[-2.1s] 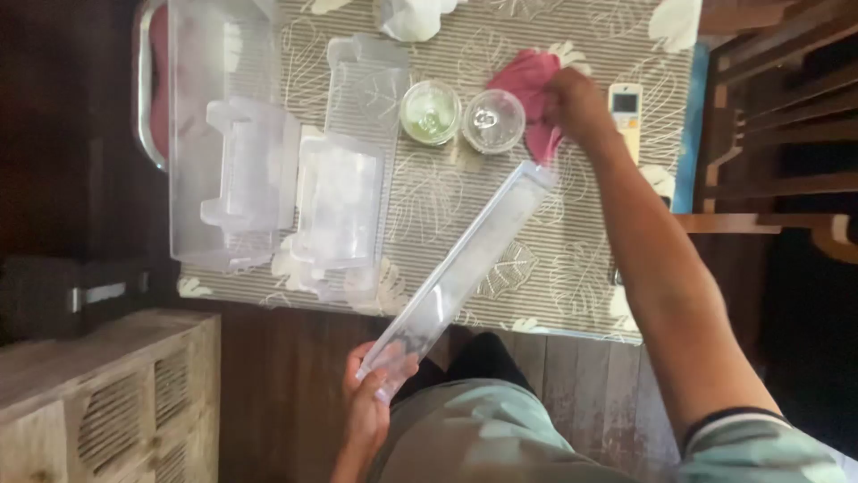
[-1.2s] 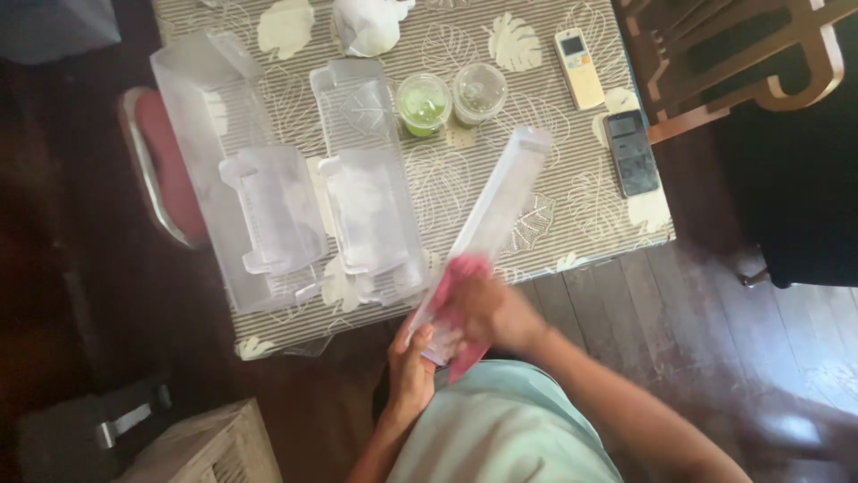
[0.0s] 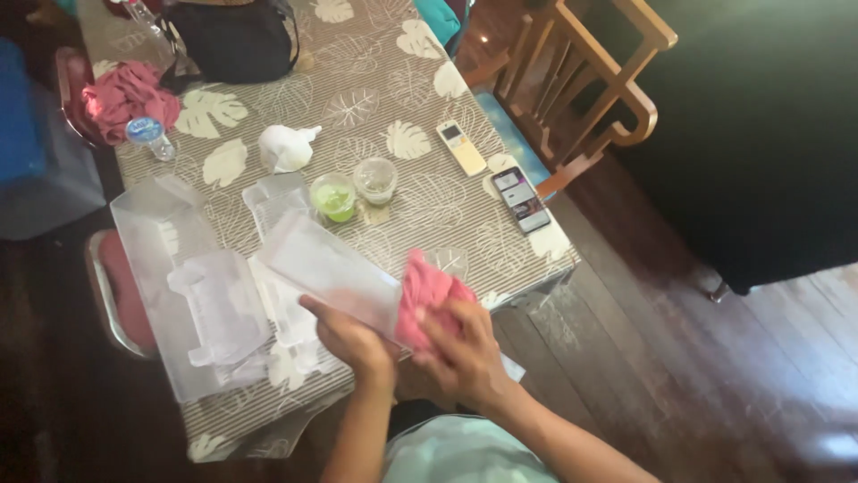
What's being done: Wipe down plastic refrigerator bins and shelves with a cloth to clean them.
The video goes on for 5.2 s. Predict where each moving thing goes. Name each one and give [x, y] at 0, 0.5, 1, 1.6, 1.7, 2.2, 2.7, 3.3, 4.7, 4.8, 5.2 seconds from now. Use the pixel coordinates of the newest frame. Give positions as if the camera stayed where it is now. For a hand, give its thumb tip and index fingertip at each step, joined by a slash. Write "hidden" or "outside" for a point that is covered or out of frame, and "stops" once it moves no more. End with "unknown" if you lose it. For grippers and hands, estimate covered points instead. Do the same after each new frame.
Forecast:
long clear plastic refrigerator shelf: [382, 306] [437, 310] [443, 296] [391, 238] [420, 217] [462, 254] [454, 274] [462, 281] [428, 282] [427, 282] [415, 279]
pink cleaning cloth: [426, 298] [420, 263] [413, 234] [482, 336] [486, 325] [489, 233] [489, 225] [501, 178] [430, 260] [417, 206] [401, 206]
left hand: [308, 302]/[345, 288] [370, 292]/[396, 263] [372, 255]/[405, 248] [321, 201]/[352, 203] [384, 218]/[421, 230] [446, 269]/[450, 279] [421, 275]/[438, 282] [424, 261]/[444, 285] [413, 316]/[416, 263] [405, 322]/[420, 270] [381, 306]/[408, 267]
right hand: [423, 352]/[427, 320] [437, 292]/[428, 262] [408, 244]/[395, 207] [471, 334]/[474, 310] [484, 310]/[494, 293] [484, 258]/[483, 231] [477, 225]/[482, 215] [519, 170]/[536, 138] [439, 294]/[420, 253] [441, 243]/[424, 194] [408, 242]/[406, 181]

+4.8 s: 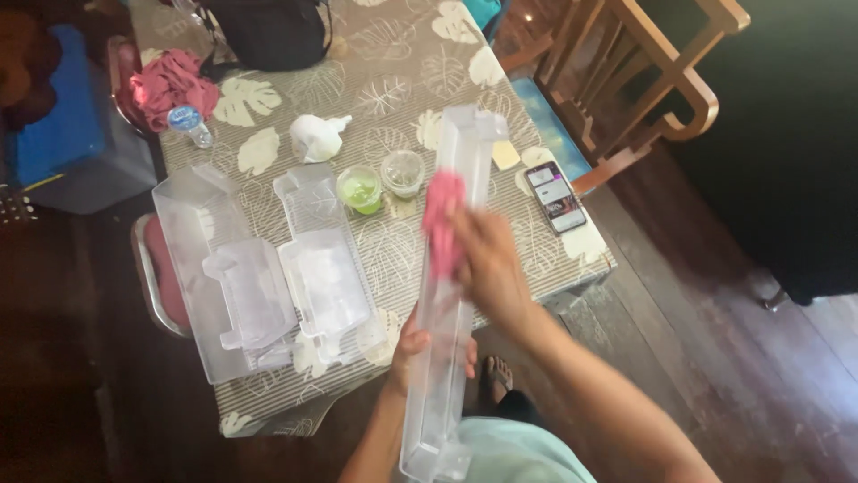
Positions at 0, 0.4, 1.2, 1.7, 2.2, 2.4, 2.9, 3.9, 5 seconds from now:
long clear plastic refrigerator shelf: [449, 295] [438, 290] [425, 253] [457, 245] [452, 253] [451, 251] [470, 284] [455, 293] [455, 302]
pink cleaning cloth: [442, 219] [427, 217] [418, 303] [438, 407] [570, 308] [568, 304] [501, 305] [501, 307] [443, 360]
left hand: [423, 337]/[444, 281] [401, 317]/[433, 276] [391, 275]/[415, 253] [434, 286]/[436, 234] [405, 275]/[446, 237] [402, 276]/[446, 236] [482, 330]/[430, 275] [424, 367]/[426, 372] [407, 377]/[416, 384]
right hand: [466, 257]/[450, 208] [432, 254]/[433, 191] [416, 327]/[414, 282] [449, 404]/[444, 392] [589, 290]/[558, 278] [590, 296]/[559, 272] [489, 303]/[484, 283] [500, 300]/[498, 289] [444, 383]/[431, 356]

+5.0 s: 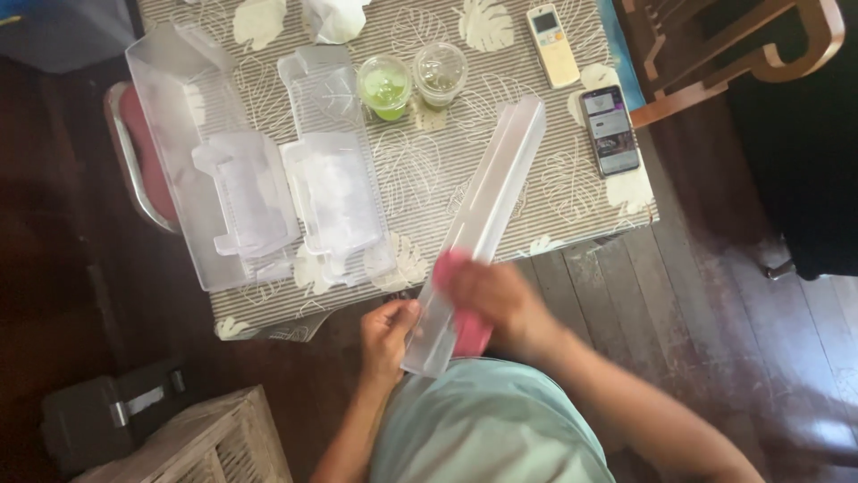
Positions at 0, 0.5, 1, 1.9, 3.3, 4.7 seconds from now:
long clear plastic refrigerator shelf: [476, 235] [478, 238] [461, 237] [490, 224] [516, 240] [530, 176]
pink cleaning cloth: [463, 302] [526, 198] [442, 339] [535, 189] [539, 158] [506, 317]
left hand: [414, 307]/[423, 315] [398, 307]/[410, 316] [390, 309]/[406, 309] [419, 305]/[428, 298] [542, 322]/[480, 245] [505, 214]/[495, 174]
right hand: [461, 326]/[451, 298] [518, 208]/[514, 194] [464, 338]/[443, 315] [547, 191]/[521, 176] [536, 166]/[537, 142] [514, 345]/[483, 288]

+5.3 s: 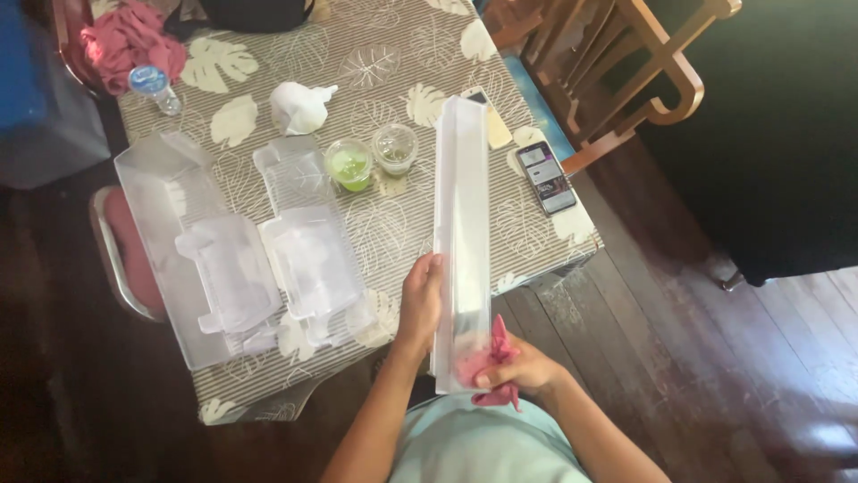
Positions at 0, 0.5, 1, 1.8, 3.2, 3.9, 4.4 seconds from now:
long clear plastic refrigerator shelf: [463, 248] [465, 228] [467, 245] [484, 253] [468, 269] [465, 247] [476, 226]
pink cleaning cloth: [493, 365] [517, 353] [500, 323] [500, 204] [478, 250] [470, 290] [500, 313]
left hand: [439, 260]/[449, 259] [441, 254]/[444, 248] [442, 269]/[447, 262] [453, 266]/[464, 274] [459, 300]/[454, 298] [448, 283]/[451, 284] [469, 261]/[473, 260]
right hand: [481, 382]/[462, 341] [508, 337]/[492, 321] [509, 310]/[519, 295] [503, 235]/[505, 209] [480, 277]/[468, 252] [471, 320]/[467, 296] [497, 336]/[501, 314]

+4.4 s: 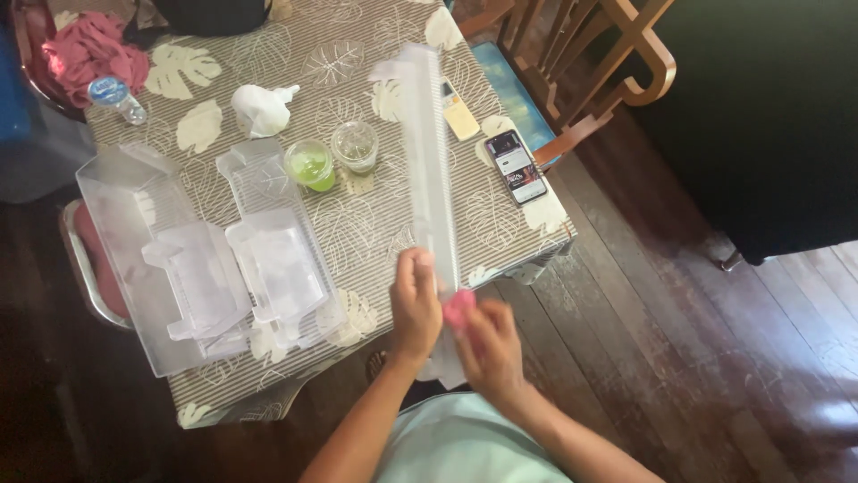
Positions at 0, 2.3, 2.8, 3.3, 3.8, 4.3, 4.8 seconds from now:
long clear plastic refrigerator shelf: [432, 221] [405, 257] [356, 225] [395, 206] [360, 210] [344, 270] [356, 259]
pink cleaning cloth: [459, 309] [446, 189] [334, 317] [364, 344] [382, 331] [320, 140] [346, 132]
left hand: [424, 257]/[431, 256] [378, 365]/[355, 349] [288, 342]/[292, 300] [325, 314]/[344, 314] [284, 324]/[310, 327] [283, 354]/[299, 364] [292, 349]/[308, 357]
right hand: [457, 332]/[459, 310] [460, 174]/[453, 154] [327, 317]/[332, 277] [368, 311]/[340, 305] [384, 305]/[361, 299] [321, 181]/[304, 165] [357, 168]/[336, 149]

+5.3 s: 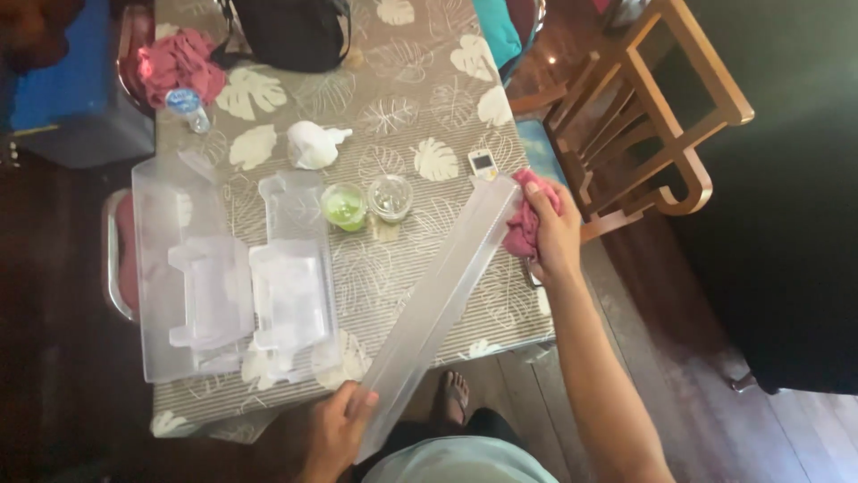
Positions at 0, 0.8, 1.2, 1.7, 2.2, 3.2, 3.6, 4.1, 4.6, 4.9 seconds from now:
long clear plastic refrigerator shelf: [432, 311] [397, 354] [404, 366] [427, 353] [421, 346] [408, 392] [405, 384] [394, 371] [358, 343] [327, 328]
pink cleaning cloth: [528, 215] [466, 312] [454, 335] [447, 373] [480, 348] [370, 301] [380, 345] [342, 343] [377, 351] [429, 371]
left hand: [374, 394]/[360, 404] [401, 339]/[384, 287] [400, 357]/[400, 304] [423, 385]/[401, 288] [420, 377]/[399, 282] [347, 347]/[371, 292] [312, 313]/[380, 288] [273, 333]/[338, 279] [210, 321]/[256, 265] [182, 298]/[237, 241]
right hand: [529, 189]/[524, 180] [477, 266]/[446, 265] [460, 299]/[438, 289] [457, 343]/[440, 319] [482, 323]/[480, 292] [372, 341]/[365, 316] [389, 376]/[371, 345] [352, 381]/[333, 348] [393, 389]/[374, 360] [432, 415]/[432, 377]

